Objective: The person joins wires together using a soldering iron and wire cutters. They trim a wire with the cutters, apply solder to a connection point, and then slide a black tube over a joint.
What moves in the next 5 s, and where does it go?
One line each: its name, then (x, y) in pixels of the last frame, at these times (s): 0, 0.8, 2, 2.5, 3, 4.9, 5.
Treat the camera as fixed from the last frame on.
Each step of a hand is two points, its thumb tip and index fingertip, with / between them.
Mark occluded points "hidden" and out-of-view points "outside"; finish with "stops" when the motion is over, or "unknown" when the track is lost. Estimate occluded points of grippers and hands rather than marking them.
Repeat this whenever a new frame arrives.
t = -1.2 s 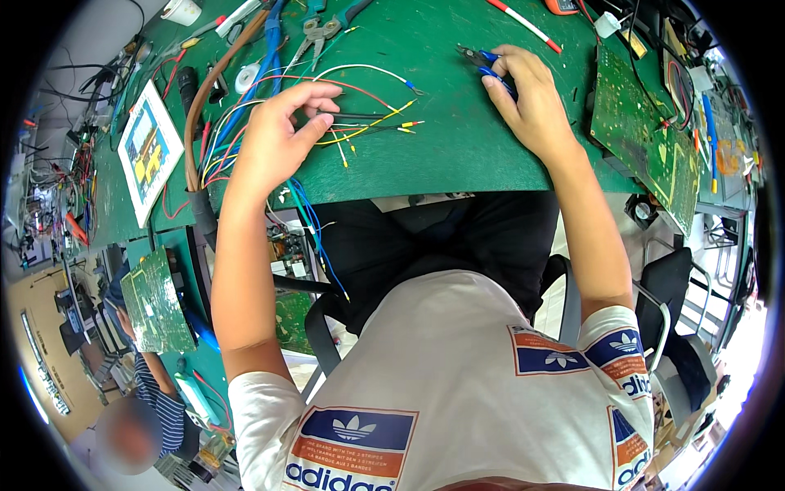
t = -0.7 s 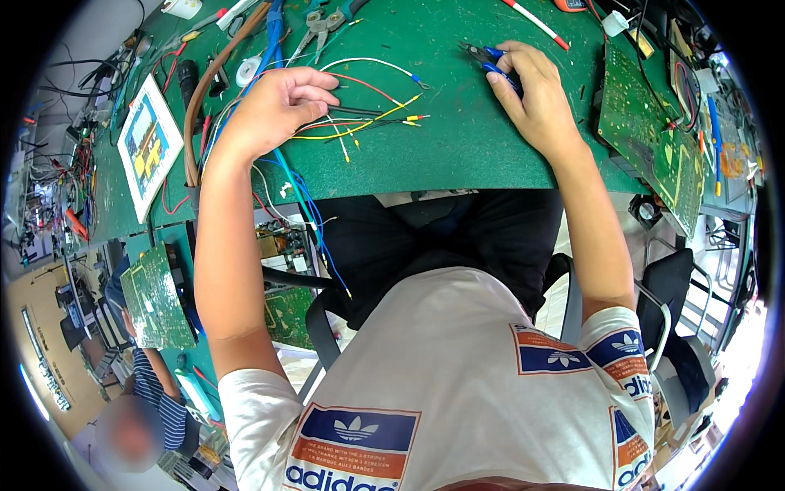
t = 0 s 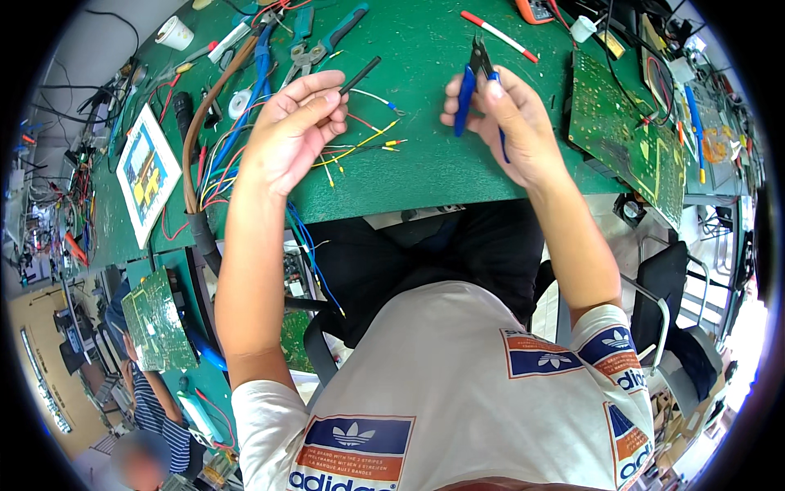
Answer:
blue-handled wire cutters: (480, 83) (430, 88) (429, 146) (425, 148) (430, 141) (504, 106) (504, 106)
black heat-shrink tube: (357, 77) (403, 120) (372, 125) (373, 128) (383, 124) (410, 136) (410, 137)
left hand: (331, 97)/(341, 78) (391, 126)/(405, 124) (359, 130)/(387, 114) (361, 134)/(387, 117) (376, 134)/(396, 107) (341, 128)/(343, 114) (323, 136)/(322, 126)
right hand: (473, 84)/(462, 89) (415, 106)/(409, 109) (415, 167)/(426, 152) (412, 167)/(435, 156) (418, 159)/(429, 150) (416, 147)/(417, 135) (420, 149)/(421, 136)

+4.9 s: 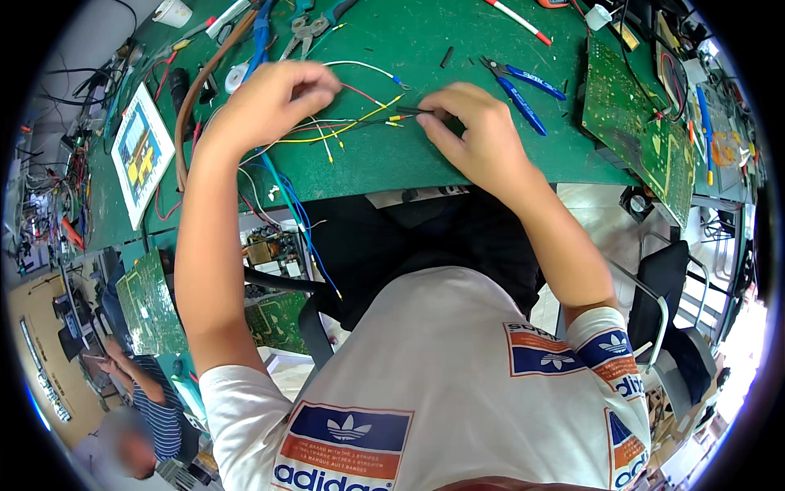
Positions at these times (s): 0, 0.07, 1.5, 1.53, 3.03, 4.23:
black heat-shrink tube: (417, 112) (417, 112) (391, 116) (385, 115) (360, 118) (337, 112)
thin white wire: hidden hidden (331, 113) (332, 112) (319, 119) (306, 113)
left hand: (343, 101)/(347, 87) (325, 109)/(324, 99) (324, 120)/(318, 116) (325, 120)/(319, 116) (329, 127)/(320, 122) (308, 127)/(305, 115)
right hand: (423, 123)/(425, 110) (426, 125)/(428, 112) (405, 127)/(406, 115) (401, 127)/(402, 115) (370, 129)/(368, 115) unknown

